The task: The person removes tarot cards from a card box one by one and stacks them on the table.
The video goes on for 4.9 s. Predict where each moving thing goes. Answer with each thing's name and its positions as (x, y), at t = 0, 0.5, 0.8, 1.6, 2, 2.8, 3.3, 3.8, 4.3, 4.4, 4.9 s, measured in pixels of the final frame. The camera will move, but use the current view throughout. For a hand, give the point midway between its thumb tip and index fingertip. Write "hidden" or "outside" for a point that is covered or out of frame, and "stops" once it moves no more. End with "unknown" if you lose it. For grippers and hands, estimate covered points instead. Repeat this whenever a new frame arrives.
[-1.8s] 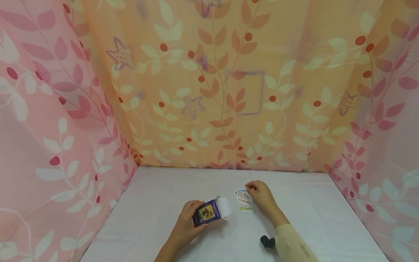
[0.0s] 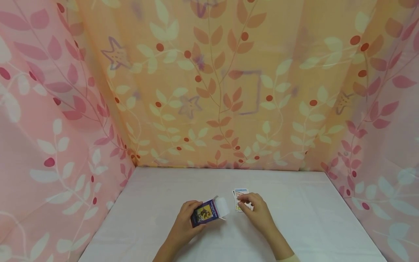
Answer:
right hand: (237, 203) (230, 207) (226, 210) (221, 214) (221, 215) (221, 215) (222, 215) (224, 213) (227, 210) (228, 209) (231, 207)

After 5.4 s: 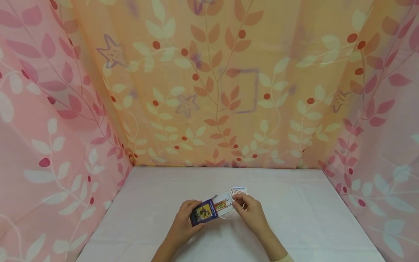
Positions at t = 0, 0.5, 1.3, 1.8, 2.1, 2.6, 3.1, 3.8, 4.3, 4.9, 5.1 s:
tarot card with red and yellow robed figure: (223, 205) (224, 203) (228, 201) (232, 199) (235, 196) (239, 191) (241, 191) (241, 191) (241, 193) stops
right hand: (231, 203) (234, 201) (239, 197) (244, 195) (247, 191) (251, 184) (249, 181) (245, 180) (245, 181) stops

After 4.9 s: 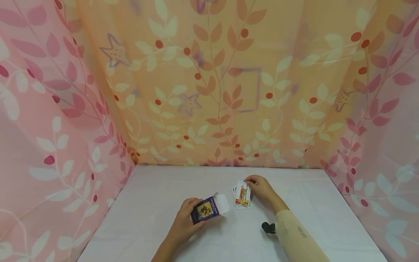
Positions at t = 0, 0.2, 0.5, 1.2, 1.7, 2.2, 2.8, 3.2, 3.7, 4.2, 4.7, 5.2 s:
purple tarot card box: (206, 210) (205, 209) (205, 209) (205, 209) (205, 209) (205, 209) (205, 209) (204, 208) (203, 206) (202, 203) (204, 200) (206, 200)
left hand: (204, 213) (203, 213) (203, 213) (203, 212) (203, 212) (203, 212) (203, 212) (202, 211) (201, 209) (200, 206) (201, 203) (203, 203)
right hand: (245, 183) (244, 183) (243, 183) (242, 186) (242, 186) (241, 186) (241, 186) (241, 188) (244, 192) (249, 197) (253, 200) (258, 205)

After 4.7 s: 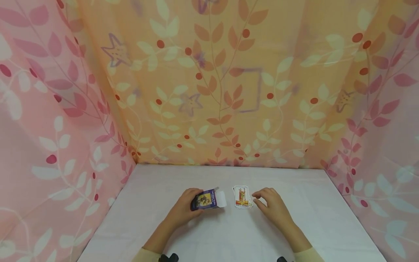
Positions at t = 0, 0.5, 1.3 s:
right hand: (253, 200) (258, 205) (268, 210)

